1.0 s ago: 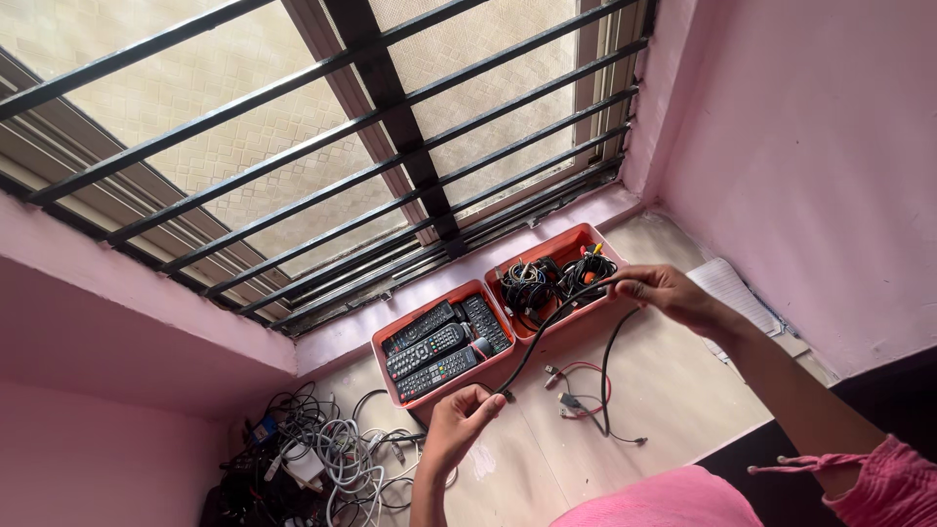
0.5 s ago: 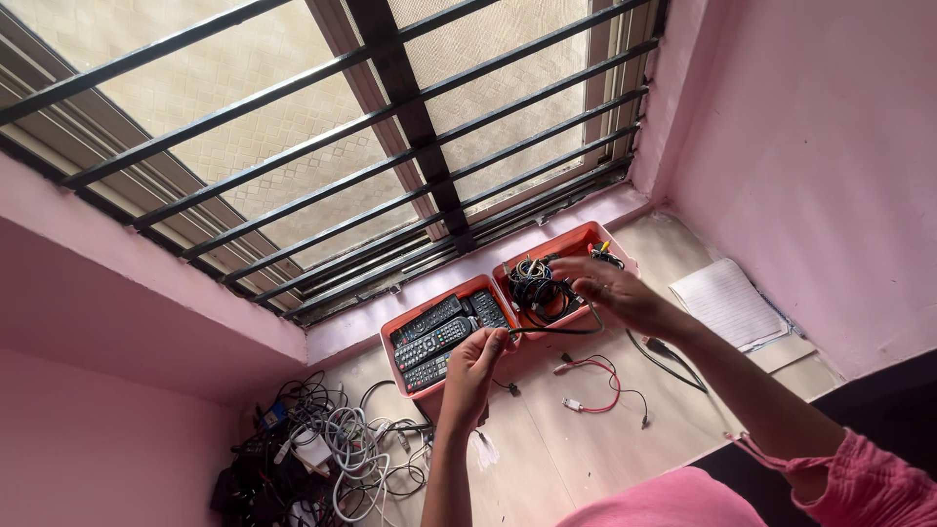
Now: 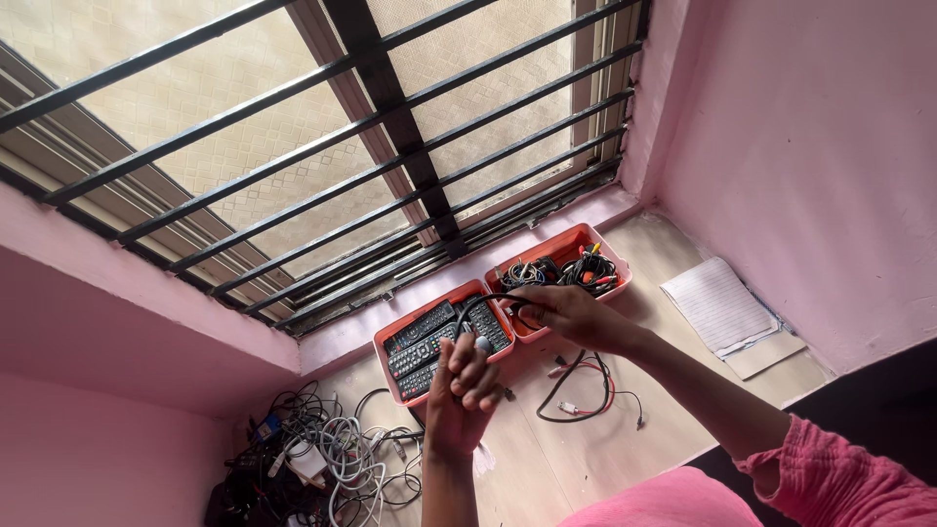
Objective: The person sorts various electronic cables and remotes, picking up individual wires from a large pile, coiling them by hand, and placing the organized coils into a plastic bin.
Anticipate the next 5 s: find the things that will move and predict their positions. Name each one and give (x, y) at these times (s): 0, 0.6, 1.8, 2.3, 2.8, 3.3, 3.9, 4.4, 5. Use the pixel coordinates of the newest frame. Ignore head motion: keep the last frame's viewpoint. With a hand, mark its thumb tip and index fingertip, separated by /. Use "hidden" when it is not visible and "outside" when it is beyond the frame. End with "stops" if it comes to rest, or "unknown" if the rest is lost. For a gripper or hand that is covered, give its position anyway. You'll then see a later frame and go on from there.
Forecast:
thick black cable: (515, 300) (476, 383) (437, 341) (490, 353) (414, 399) (511, 365) (489, 346) (495, 366) (514, 367)
left hand: (441, 343)/(456, 373) (412, 317)/(415, 316) (452, 326)/(468, 365) (436, 355)/(446, 398) (363, 353)/(388, 358) (502, 367)/(507, 399) (449, 343)/(470, 374) (447, 325)/(463, 363) (468, 328)/(480, 370)
right hand: (519, 315)/(502, 297) (524, 404)/(501, 380) (518, 359)/(510, 348) (520, 314)/(510, 310) (501, 401)/(494, 386) (512, 333)/(501, 330) (498, 348)/(481, 322) (514, 348)/(497, 318) (525, 330)/(518, 328)

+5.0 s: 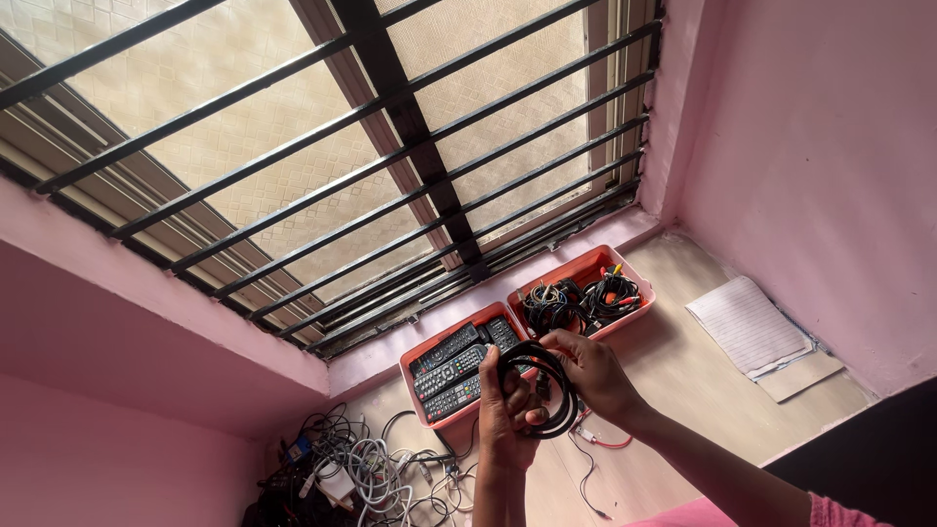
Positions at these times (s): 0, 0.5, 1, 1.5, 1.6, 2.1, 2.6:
thick black cable: (536, 389) (540, 404) (516, 395) (533, 403) (536, 410) (535, 393) (538, 359)
left hand: (489, 350)/(501, 392) (504, 356)/(523, 395) (466, 355)/(490, 385) (476, 360)/(508, 369) (492, 356)/(522, 376) (508, 377)/(504, 372) (494, 387)/(486, 373)
right hand: (546, 352)/(539, 350) (548, 349)/(541, 349) (535, 372)/(519, 376) (549, 390)/(524, 353) (547, 392)/(525, 360) (550, 376)/(523, 354) (558, 346)/(537, 320)

